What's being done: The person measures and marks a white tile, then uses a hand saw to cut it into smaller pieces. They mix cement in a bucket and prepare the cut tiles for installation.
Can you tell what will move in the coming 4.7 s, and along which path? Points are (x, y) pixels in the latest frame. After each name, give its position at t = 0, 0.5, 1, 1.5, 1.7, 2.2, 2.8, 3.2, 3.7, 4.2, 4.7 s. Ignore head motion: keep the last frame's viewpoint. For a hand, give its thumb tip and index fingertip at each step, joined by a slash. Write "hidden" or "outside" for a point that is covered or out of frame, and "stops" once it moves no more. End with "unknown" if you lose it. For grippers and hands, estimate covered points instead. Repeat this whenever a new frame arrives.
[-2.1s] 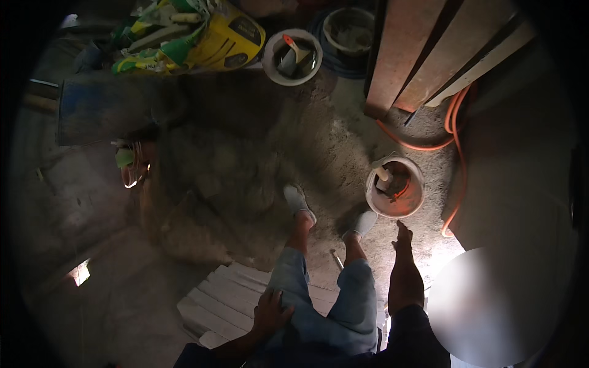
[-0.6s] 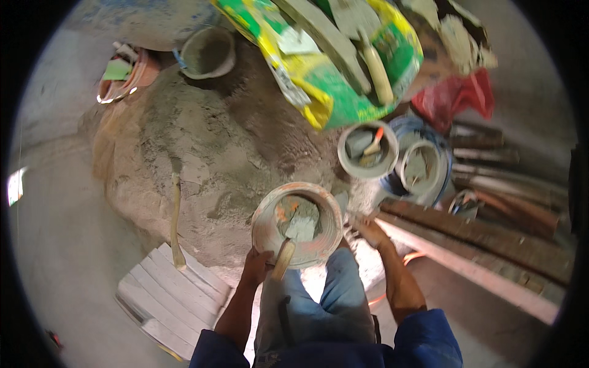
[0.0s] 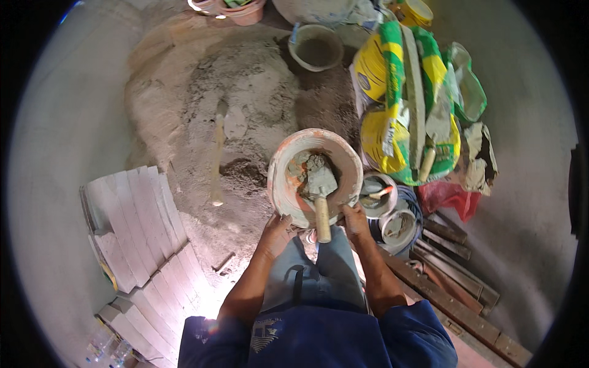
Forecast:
orange cement-stained bucket: (315, 178) (289, 149) (272, 122) (273, 115) (269, 112) (273, 112) (275, 110) (275, 109) (281, 106) (288, 125) (288, 175)
wooden-handled trowel: (321, 195) (301, 160) (287, 131) (287, 123) (287, 119) (295, 116) (294, 115) (295, 116) (294, 116) (304, 132) (303, 179)
gray bucket with blue handle grip: (316, 48) (316, 48) (312, 53) (311, 56) (305, 56) (296, 54) (302, 55) (304, 56) (311, 52) stops
left hand: (289, 216)/(292, 204) (282, 177)/(276, 169) (276, 135)/(268, 136) (276, 126)/(268, 127) (275, 123)/(268, 123) (280, 120)/(274, 120) (278, 118)/(272, 120) (278, 118)/(272, 120) (276, 119)/(272, 120) (285, 140)/(282, 140) (287, 202)/(281, 199)
right hand: (339, 203)/(342, 202) (336, 117)/(328, 124) (322, 66)/(324, 70) (329, 78)/(334, 75) (329, 77)/(336, 72) (326, 68)/(329, 65) (332, 67)/(333, 64) (333, 66)/(335, 64) (331, 66)/(338, 63) (330, 79)/(333, 81) (306, 189)/(298, 179)

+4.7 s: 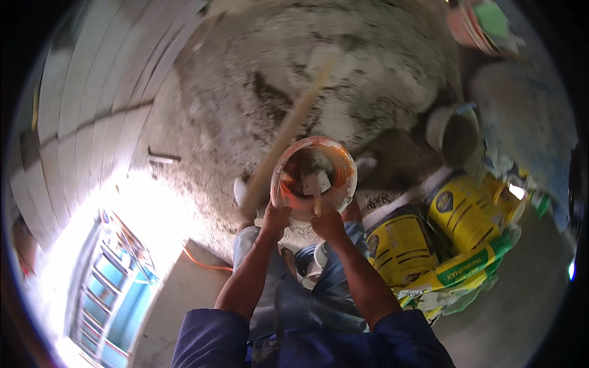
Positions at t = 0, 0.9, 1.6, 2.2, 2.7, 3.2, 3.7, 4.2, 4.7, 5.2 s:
orange cement-stained bucket: (314, 178) (242, 180) (243, 175) stops
wooden-handled trowel: (318, 192) (244, 194) (245, 180) (246, 176) (241, 171) (242, 182) (249, 177) (238, 179) (240, 177) (244, 182)
left hand: (288, 208)/(285, 194) (237, 204)/(235, 196) (238, 198)/(233, 188) (240, 197)/(234, 186) (237, 197)/(233, 186) stops
right hand: (316, 217)/(319, 198) (242, 201)/(249, 197) (254, 195)/(251, 184) (253, 190)/(252, 183) (253, 189)/(248, 181) (254, 190)/(251, 185) (254, 194)/(257, 188) (246, 200)/(242, 188) (252, 189)/(248, 186) (251, 198)/(250, 191)

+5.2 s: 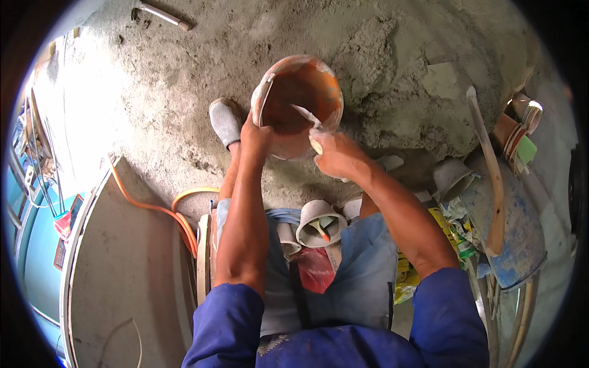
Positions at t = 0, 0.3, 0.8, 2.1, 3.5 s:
wooden-handled trowel: (315, 122) (310, 117) (306, 125) (320, 135) (318, 114)
right hand: (320, 152)/(314, 138) (305, 131)/(307, 124) (305, 148)/(310, 132) (341, 168)/(329, 152) (320, 137)/(314, 123)

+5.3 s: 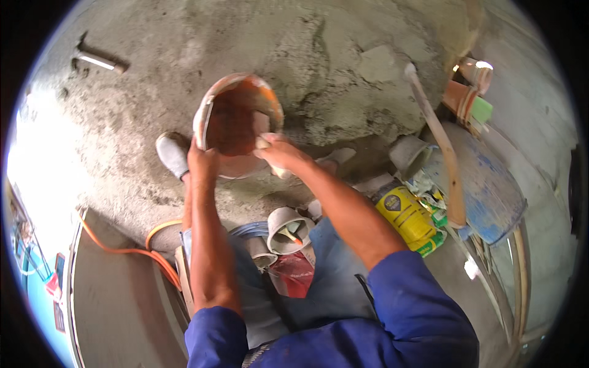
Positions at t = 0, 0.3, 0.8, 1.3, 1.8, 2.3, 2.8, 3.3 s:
orange cement-stained bucket: (238, 122) (238, 119) (240, 120) (230, 120) (138, 112) (83, 151) (60, 200) hidden
wooden-handled trowel: (262, 133) (257, 102) (259, 148) (265, 158) (199, 161) (132, 204) (124, 266) (54, 310)
left hand: (211, 146)/(205, 129) (212, 143)/(206, 126) (211, 144)/(203, 127) (213, 163)/(200, 146) (156, 175)/(150, 156) (121, 210)/(114, 188) (101, 251)/(94, 231) (59, 282)/(55, 261)
right hand: (258, 152)/(262, 142) (276, 136)/(263, 115) (269, 172)/(268, 161) (292, 197)/(292, 175) (257, 216)/(246, 183) (223, 262)/(191, 228) (225, 315)/(186, 291) outside/(96, 350)

